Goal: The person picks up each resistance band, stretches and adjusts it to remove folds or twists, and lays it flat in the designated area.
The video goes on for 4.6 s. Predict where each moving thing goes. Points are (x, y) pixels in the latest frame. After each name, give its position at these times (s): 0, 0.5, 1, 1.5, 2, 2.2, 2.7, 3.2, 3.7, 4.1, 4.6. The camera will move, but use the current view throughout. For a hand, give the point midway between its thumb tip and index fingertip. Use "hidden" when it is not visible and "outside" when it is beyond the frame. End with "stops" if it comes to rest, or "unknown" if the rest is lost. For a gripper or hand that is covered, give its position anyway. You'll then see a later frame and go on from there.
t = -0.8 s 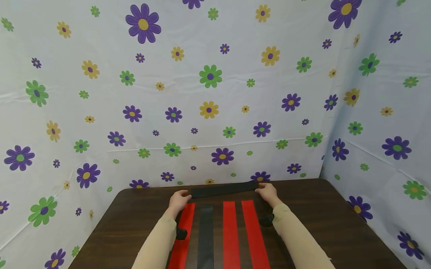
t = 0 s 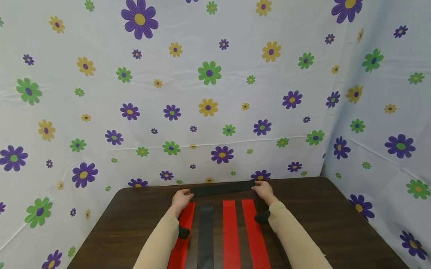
left hand: (189, 194) (191, 195) (191, 195) (191, 194) (191, 193) (190, 192) (185, 188) (180, 184) (179, 186) (180, 191) (184, 200)

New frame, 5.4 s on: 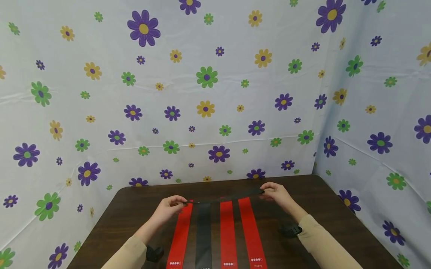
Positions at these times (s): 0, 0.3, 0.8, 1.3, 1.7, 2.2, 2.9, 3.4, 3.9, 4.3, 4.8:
black resistance band: (224, 197) (225, 200) (228, 199) (231, 199) (231, 198) (235, 198) (239, 205) (244, 206) (243, 205) (244, 207) (252, 210)
left hand: (184, 206) (184, 208) (188, 210) (192, 214) (194, 217) (200, 225) (219, 249) (228, 250) (225, 246) (232, 251) (249, 257)
right hand: (263, 192) (265, 193) (264, 189) (264, 183) (263, 181) (261, 177) (255, 177) (256, 177) (257, 176) (258, 175) (261, 175)

